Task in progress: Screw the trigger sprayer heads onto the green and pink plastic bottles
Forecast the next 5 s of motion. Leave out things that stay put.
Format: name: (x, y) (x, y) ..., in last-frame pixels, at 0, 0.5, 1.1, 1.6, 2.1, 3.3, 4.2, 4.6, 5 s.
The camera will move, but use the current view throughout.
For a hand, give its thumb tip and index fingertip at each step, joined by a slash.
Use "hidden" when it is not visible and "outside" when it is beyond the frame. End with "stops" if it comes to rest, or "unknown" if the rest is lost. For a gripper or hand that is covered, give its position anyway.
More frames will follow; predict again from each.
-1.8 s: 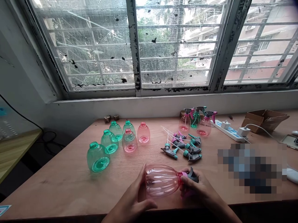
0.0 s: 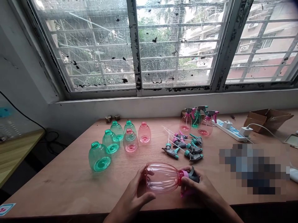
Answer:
left hand: (154, 195)/(150, 164) (155, 197)/(149, 163) (154, 195)/(146, 162) (155, 198)/(146, 162) (155, 197)/(146, 161) (156, 202)/(146, 162) (156, 198)/(148, 163) (156, 198)/(147, 163) (154, 193)/(147, 162)

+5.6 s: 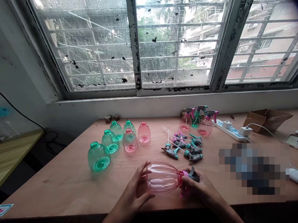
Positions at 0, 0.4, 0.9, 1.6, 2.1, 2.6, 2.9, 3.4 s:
left hand: (153, 192)/(147, 162) (154, 194)/(147, 162) (154, 192)/(147, 163) (154, 196)/(148, 164) (153, 189)/(147, 163) (154, 195)/(148, 163) (154, 197)/(149, 165) (158, 203)/(148, 165)

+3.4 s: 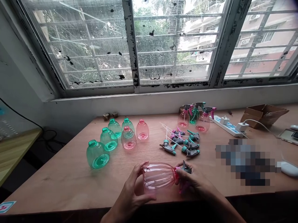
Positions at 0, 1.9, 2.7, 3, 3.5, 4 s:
pink plastic bottle: (159, 176) (169, 116) stops
pink and grey trigger sprayer head: (185, 172) (171, 105) (171, 105) (171, 105) stops
teal and grey trigger sprayer head: (168, 148) (168, 148) (168, 148) (168, 148) (168, 148) (171, 165)
right hand: (176, 168)/(176, 169) (168, 107)/(170, 104) (169, 108)/(171, 104) (167, 107)/(170, 98) (159, 132)/(158, 123) (177, 171)/(167, 162)

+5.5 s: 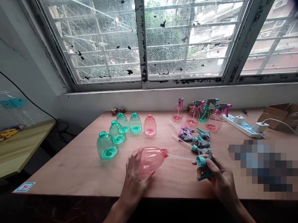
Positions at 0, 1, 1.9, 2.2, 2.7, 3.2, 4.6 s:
pink plastic bottle: (151, 160) (149, 159) (154, 164) (154, 164) (149, 160) (153, 161) (167, 171)
teal and grey trigger sprayer head: (205, 166) (180, 161) (179, 149) stops
pink and grey trigger sprayer head: (187, 131) (187, 131) (187, 130) (196, 133) (221, 142) hidden (198, 175)
left hand: (149, 168)/(144, 150) (153, 166)/(144, 149) (158, 173)/(151, 150) (157, 173)/(148, 151) (151, 168)/(143, 148) (153, 170)/(148, 149) (163, 190)/(154, 151)
right hand: (206, 160)/(199, 159) (184, 166)/(175, 153) (188, 130)/(186, 127) unknown

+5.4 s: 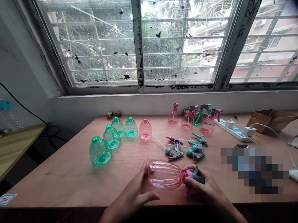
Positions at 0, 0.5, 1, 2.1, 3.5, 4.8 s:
left hand: (158, 196)/(149, 158) (157, 197)/(150, 159) (156, 196)/(149, 158) (157, 195)/(150, 159) (154, 186)/(150, 160) (156, 197)/(148, 158)

